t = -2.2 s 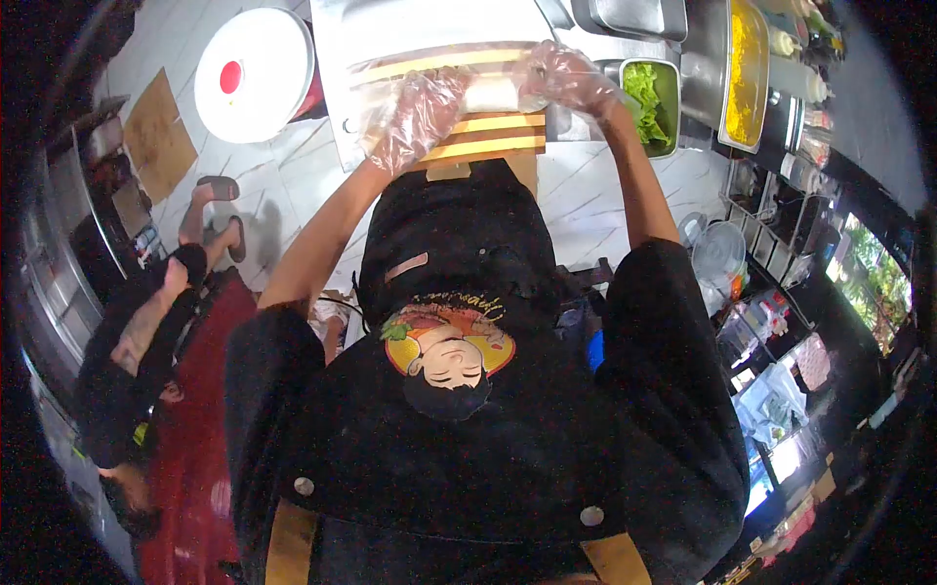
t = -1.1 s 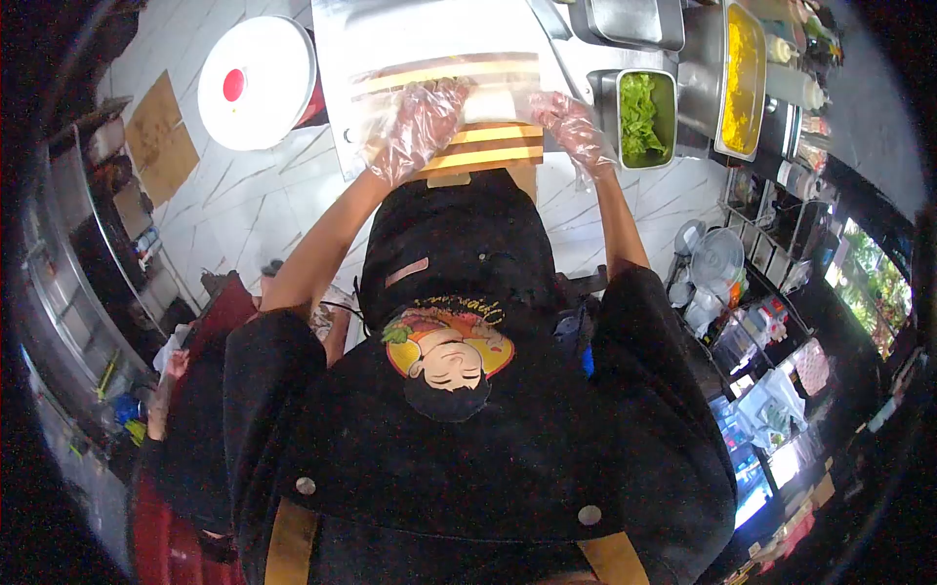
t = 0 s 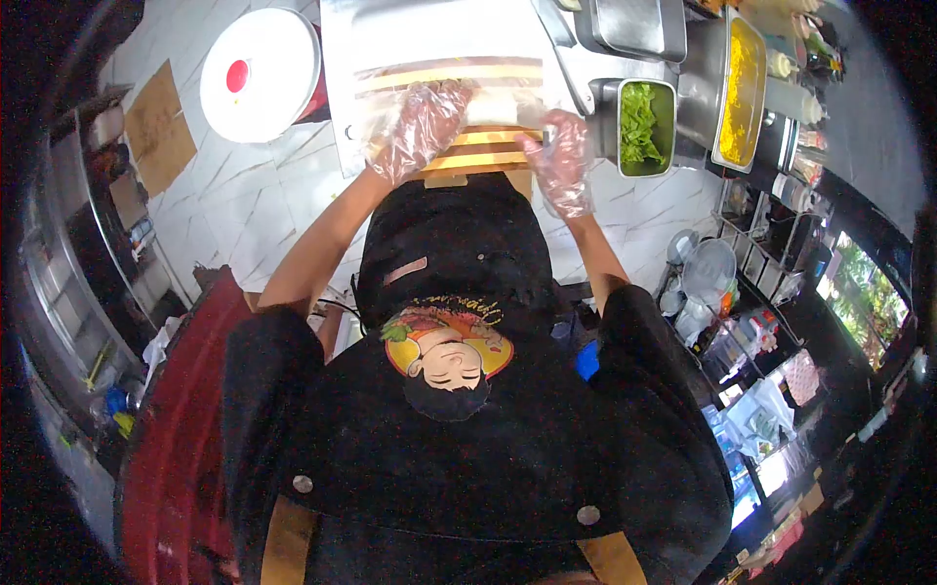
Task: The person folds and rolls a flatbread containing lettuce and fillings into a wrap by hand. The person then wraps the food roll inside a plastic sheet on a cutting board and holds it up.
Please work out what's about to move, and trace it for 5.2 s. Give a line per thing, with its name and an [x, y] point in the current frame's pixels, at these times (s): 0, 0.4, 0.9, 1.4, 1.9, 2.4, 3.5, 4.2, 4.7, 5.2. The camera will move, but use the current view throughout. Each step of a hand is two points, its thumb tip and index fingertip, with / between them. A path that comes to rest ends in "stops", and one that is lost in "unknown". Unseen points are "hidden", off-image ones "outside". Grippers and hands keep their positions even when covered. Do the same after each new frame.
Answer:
white rolled food wrap: [468, 107] [466, 106] [467, 108] [455, 110] [455, 109] [438, 113] [434, 110] [452, 110] [453, 108] [451, 101]
translucent plastic wrapping sheet: [454, 73] [451, 73] [452, 73] [440, 70] [440, 68] [430, 71] [430, 74] [447, 76] stops
left hand: [456, 116]/[466, 85] [453, 117]/[466, 87] [457, 115]/[467, 85] [453, 114]/[463, 85] [455, 109]/[465, 84] [458, 119]/[463, 89] [395, 134]/[387, 117] [385, 134]/[386, 127] [379, 132]/[383, 127] [388, 122]/[387, 118]
right hand: [526, 134]/[543, 115] [516, 141]/[546, 98] [527, 127]/[520, 109] [498, 118]/[502, 90] [509, 86]/[507, 82] [479, 136]/[483, 91] [481, 126]/[485, 84] [529, 129]/[524, 117] [531, 117]/[530, 121] [525, 109]/[528, 110]

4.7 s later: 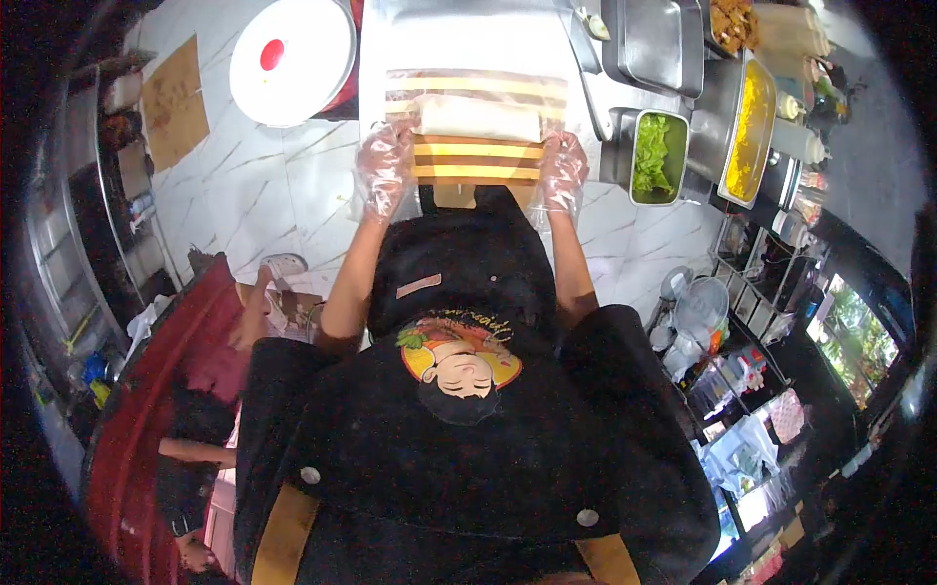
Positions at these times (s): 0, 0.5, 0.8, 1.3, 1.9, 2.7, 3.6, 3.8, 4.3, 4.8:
white rolled food wrap: [480, 118] [479, 111] [479, 103] [480, 107] [477, 104] [475, 125] [473, 138] [473, 139] [471, 137] [461, 139]
left hand: [406, 132]/[410, 128] [416, 122]/[415, 119] [414, 114]/[406, 97] [415, 110]/[423, 117] [426, 105]/[424, 116] [440, 110]/[414, 110] [432, 131]/[402, 117] [438, 118]/[407, 103] [393, 95]/[391, 92] [380, 63]/[362, 58]
right hand: [553, 136]/[551, 141] [549, 128]/[551, 130] [555, 120]/[558, 118] [547, 122]/[541, 119] [519, 108]/[541, 105] [517, 120]/[539, 108] [527, 139]/[550, 126] [517, 128]/[539, 126] [526, 121]/[539, 117] [522, 127]/[534, 123]

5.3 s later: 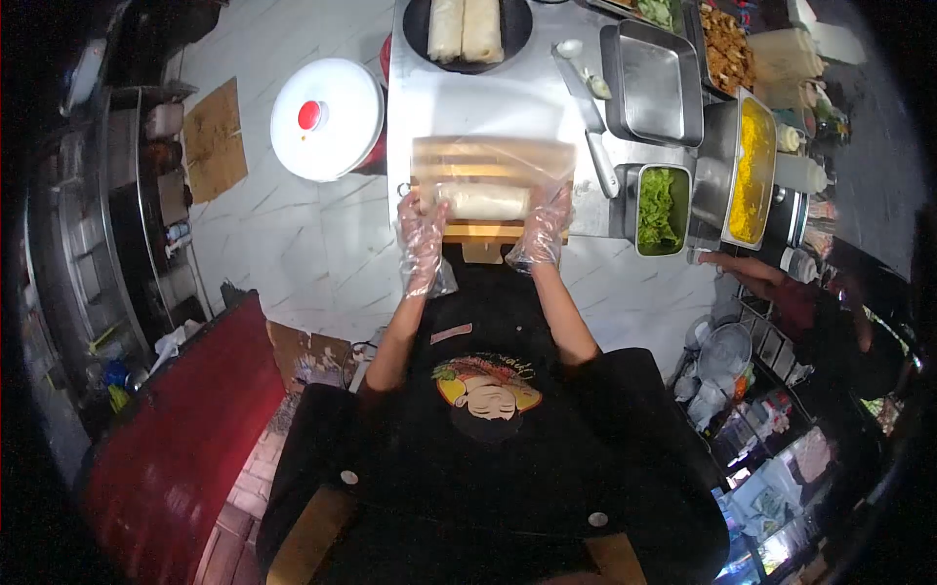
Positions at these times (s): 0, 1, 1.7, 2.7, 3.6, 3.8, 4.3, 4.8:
left hand: [445, 205]/[422, 192] [452, 176]/[433, 162] [451, 185]/[440, 170] [477, 204]/[450, 175] [481, 219]/[448, 177] [463, 203]/[440, 175] [450, 177]/[442, 169] [441, 196]/[428, 183]
right hand: [538, 184]/[544, 182] [566, 154]/[574, 152] [527, 216]/[555, 200] [510, 206]/[539, 182] [508, 224]/[545, 185] [520, 212]/[548, 185] [542, 189]/[549, 181] [520, 212]/[554, 187]

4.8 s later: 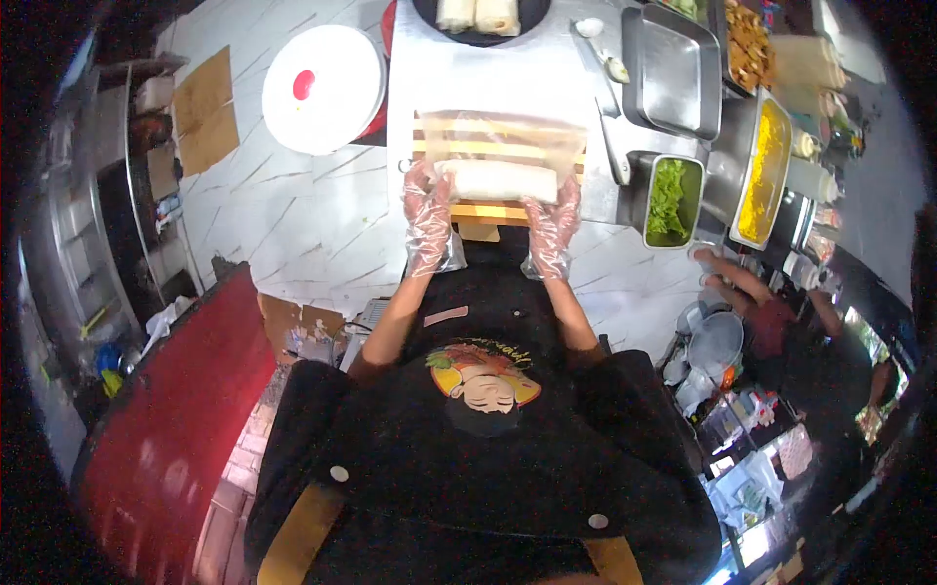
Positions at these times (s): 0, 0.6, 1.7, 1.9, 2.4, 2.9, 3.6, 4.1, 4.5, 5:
translucent plastic wrapping sheet: [501, 142] [510, 138] [519, 110] [519, 107] [513, 106] [523, 116] [523, 127] [514, 119] [496, 111] [497, 123]
left hand: [446, 175]/[432, 161] [437, 157]/[440, 160] [487, 187]/[470, 155] [487, 170]/[467, 155] [486, 158]/[471, 156] [486, 165]/[473, 164] [549, 110]/[557, 81] [549, 87]/[557, 60] [552, 78]/[547, 45] [520, 71]/[506, 57]
right hand: [529, 195]/[565, 171] [560, 178]/[562, 174] [545, 184]/[554, 173] [555, 166]/[556, 166] [531, 174]/[542, 161] [510, 205]/[534, 169] [523, 200]/[534, 172] stops

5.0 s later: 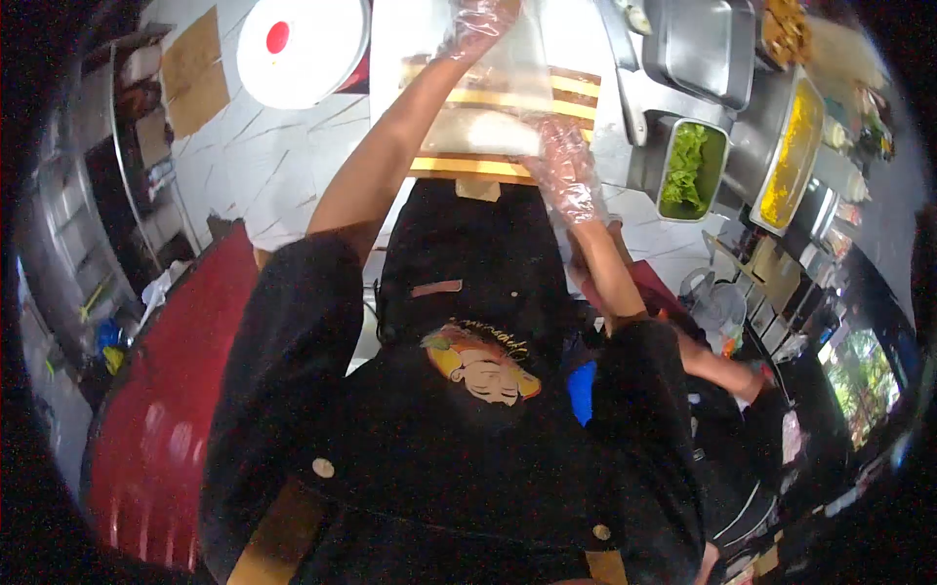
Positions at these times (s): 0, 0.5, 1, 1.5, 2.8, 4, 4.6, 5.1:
translucent plastic wrapping sheet: [495, 70] [478, 60] [474, 59] [476, 58] [489, 55] [486, 58] [480, 70] [485, 78]
left hand: [523, 12]/outside [416, 77]/[417, 63] [435, 166]/[425, 146] [437, 110]/[442, 120] [476, 114]/[461, 122] outside [433, 51]/[434, 33] [480, 168]/[468, 125]
right hand: [524, 157]/[537, 127] [517, 157]/[528, 123] [516, 154]/[525, 119] [512, 156]/[523, 121] [508, 154]/[500, 117] [513, 156]/[502, 116] [508, 159]/[502, 129] [508, 172]/[509, 129]

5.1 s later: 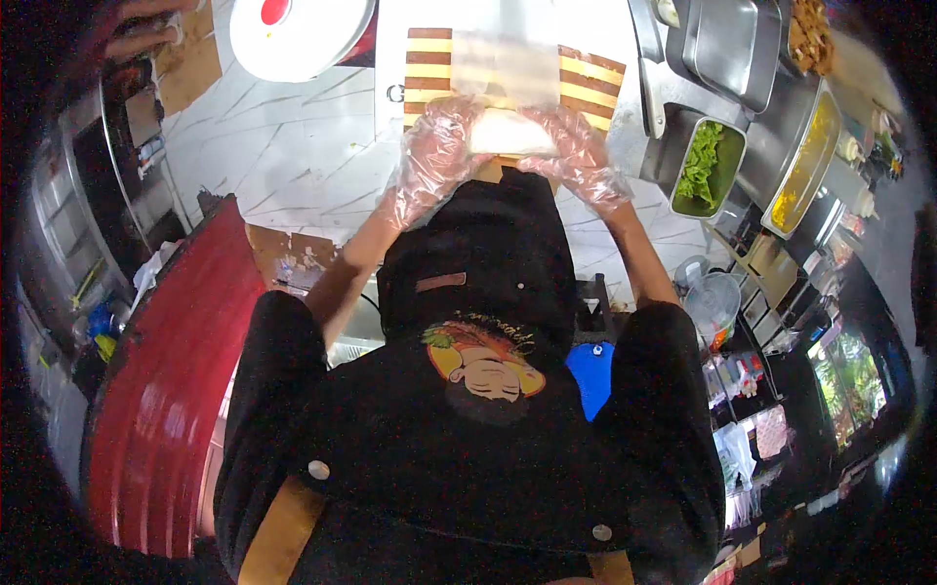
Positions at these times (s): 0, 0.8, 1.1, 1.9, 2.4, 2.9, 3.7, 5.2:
translucent plastic wrapping sheet: [505, 56] [507, 61] [505, 63] [505, 60] [504, 58] [500, 56] [497, 58] [486, 55]
left hand: [494, 151]/[484, 104] [490, 157]/[499, 118] [486, 141]/[505, 117] [484, 140]/[491, 127] [488, 151]/[492, 120] [490, 132]/[497, 112] [516, 198]/[521, 132] [489, 141]/[482, 118]
right hand: [525, 158]/[528, 112] [520, 166]/[520, 123] [526, 164]/[524, 124] [525, 155]/[523, 115] [510, 157]/[517, 116] [512, 159]/[522, 112] [533, 148]/[537, 108] [506, 146]/[510, 99]

